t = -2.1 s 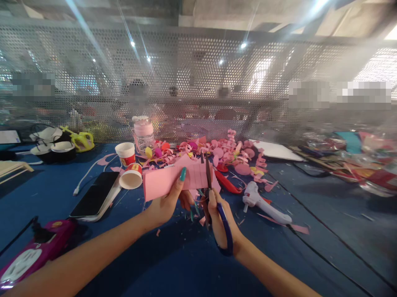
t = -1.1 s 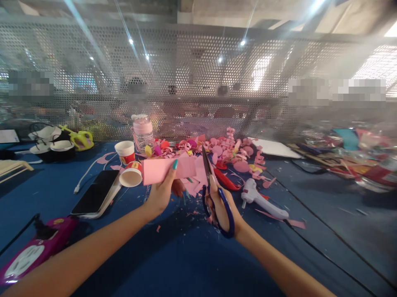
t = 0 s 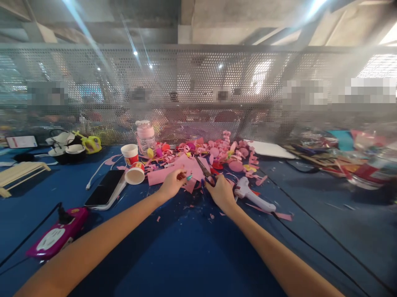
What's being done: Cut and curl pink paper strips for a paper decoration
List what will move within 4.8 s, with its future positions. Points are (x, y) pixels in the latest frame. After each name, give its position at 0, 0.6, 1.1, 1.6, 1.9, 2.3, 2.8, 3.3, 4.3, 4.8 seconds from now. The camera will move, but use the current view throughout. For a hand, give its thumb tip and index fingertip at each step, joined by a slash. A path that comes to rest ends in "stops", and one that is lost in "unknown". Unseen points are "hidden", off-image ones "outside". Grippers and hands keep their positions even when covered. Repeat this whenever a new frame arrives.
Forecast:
pink paper strip: (188, 177) (178, 181) (186, 190) (189, 192) (194, 179) (189, 192) (188, 183) (176, 179) (187, 190) (190, 190)
left hand: (188, 178)/(187, 173) (180, 180)/(173, 168) (190, 198)/(189, 177) (187, 195)/(188, 199) (181, 186)/(184, 193) (189, 202)/(186, 205) (179, 181)/(180, 183) (179, 184)/(177, 179) (187, 201)/(190, 198) (185, 195)/(190, 198)
right hand: (207, 180)/(212, 180) (208, 184)/(210, 179) (188, 184)/(195, 195) (193, 183)/(197, 193) (206, 172)/(204, 182) (187, 187)/(186, 190) (200, 176)/(199, 177) (207, 173)/(204, 171) (199, 176)/(192, 173) (202, 174)/(203, 187)

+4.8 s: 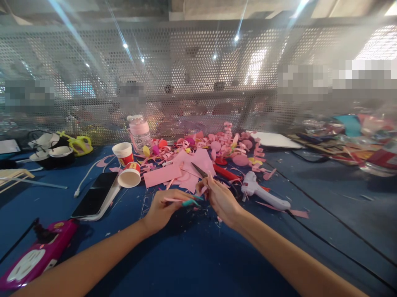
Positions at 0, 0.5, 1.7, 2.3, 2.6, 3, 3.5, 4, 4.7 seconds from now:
folded pink paper sheet: (162, 175) (162, 175) (162, 175) (166, 169) (179, 176) (188, 183) (187, 187) (188, 188) (187, 182)
pink paper strip: (194, 196) (191, 187) (182, 190) (181, 197) (181, 197) hidden hidden hidden hidden
left hand: (187, 200)/(193, 203) (177, 183)/(178, 190) (174, 180)/(172, 171) (164, 174)/(166, 167) (178, 172)/(173, 172) (187, 182)/(177, 180) (184, 183)/(175, 176) (184, 182)/(175, 175) (183, 180)/(175, 172)
right hand: (207, 173)/(208, 188) (208, 173)/(203, 184) (200, 179)/(200, 187) (207, 173)/(205, 185) (197, 180)/(198, 177) (198, 183)/(199, 181) (201, 180)/(198, 175) (202, 179)/(199, 174) (202, 174)/(205, 183)

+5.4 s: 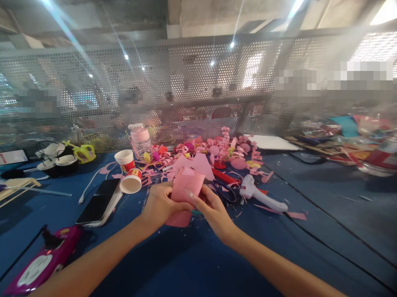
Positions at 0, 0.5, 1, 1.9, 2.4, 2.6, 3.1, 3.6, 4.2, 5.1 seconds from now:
folded pink paper sheet: (185, 194) (184, 207) (181, 194) (175, 179) (177, 177) (178, 176) (169, 185) (173, 192) (182, 196) (158, 173)
pink paper strip: hidden hidden hidden hidden hidden hidden (215, 183) (199, 172) (206, 181) (161, 186)
left hand: (190, 202)/(182, 201) (193, 203)/(170, 203) (166, 169)/(159, 183) (157, 163)/(149, 177) (149, 161)/(143, 175) (149, 161)/(143, 175) (159, 165)/(163, 176) (160, 166)/(160, 170) (183, 203)/(171, 179) outside/(276, 284)
right hand: (189, 193)/(185, 188) (190, 194)/(186, 193) (199, 181)/(194, 179) unknown

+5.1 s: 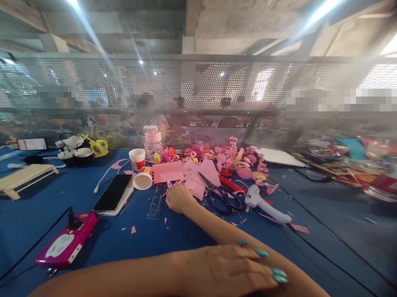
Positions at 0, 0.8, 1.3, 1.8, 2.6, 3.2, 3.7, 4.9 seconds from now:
pink paper strip: (170, 186) (192, 186) (199, 191) (199, 191) (203, 196) (202, 199) (203, 201) (200, 207)
left hand: outside/(280, 281) (193, 181)/(198, 183) (203, 195)/(199, 193) (191, 187)/(198, 181) (202, 204)/(205, 204) (196, 194)/(198, 206) (197, 193)/(196, 205) (201, 197)/(198, 202)
right hand: (167, 196)/(169, 196) (194, 192)/(202, 205) (208, 189)/(202, 186) (212, 185)/(209, 184) (211, 186)/(209, 181) (212, 185)/(210, 193) (204, 193)/(204, 198) (202, 193)/(206, 199)

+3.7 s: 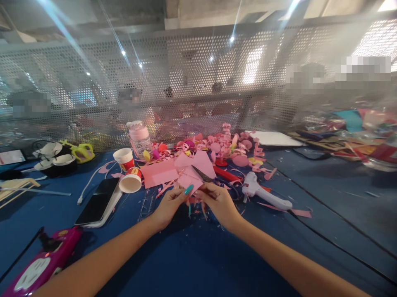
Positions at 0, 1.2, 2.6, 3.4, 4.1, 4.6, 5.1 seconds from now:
pink paper strip: (195, 199) (193, 205) (186, 197) (190, 196) (190, 192) (186, 197) (185, 197)
left hand: (189, 191)/(189, 203) (192, 194)/(190, 200) (182, 184)/(185, 191) (191, 191)/(192, 195) (187, 187)/(188, 190) (190, 189)/(189, 198) (188, 188)/(187, 179)

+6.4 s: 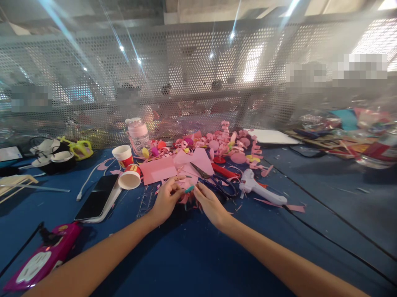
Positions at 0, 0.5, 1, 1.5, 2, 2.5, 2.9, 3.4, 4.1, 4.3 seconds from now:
pink paper strip: (189, 192) (190, 196) (198, 186) (200, 185) (195, 184) (195, 186) (196, 187) (198, 184) (188, 191) (187, 192)
left hand: (187, 187)/(186, 178) (191, 191)/(188, 178) (187, 190)/(181, 176) (186, 193)/(178, 186) (194, 194)/(192, 185) (191, 189)/(189, 189) (189, 189)/(187, 193) (184, 185)/(183, 191) stops
right hand: (190, 185)/(191, 196) (186, 190)/(190, 202) (195, 181)/(197, 195) (198, 180)/(199, 194) (195, 185)/(196, 195) (192, 186)/(194, 199) (197, 183)/(197, 200) (202, 180)/(206, 180) (188, 191)/(194, 203) (187, 191)/(193, 204)

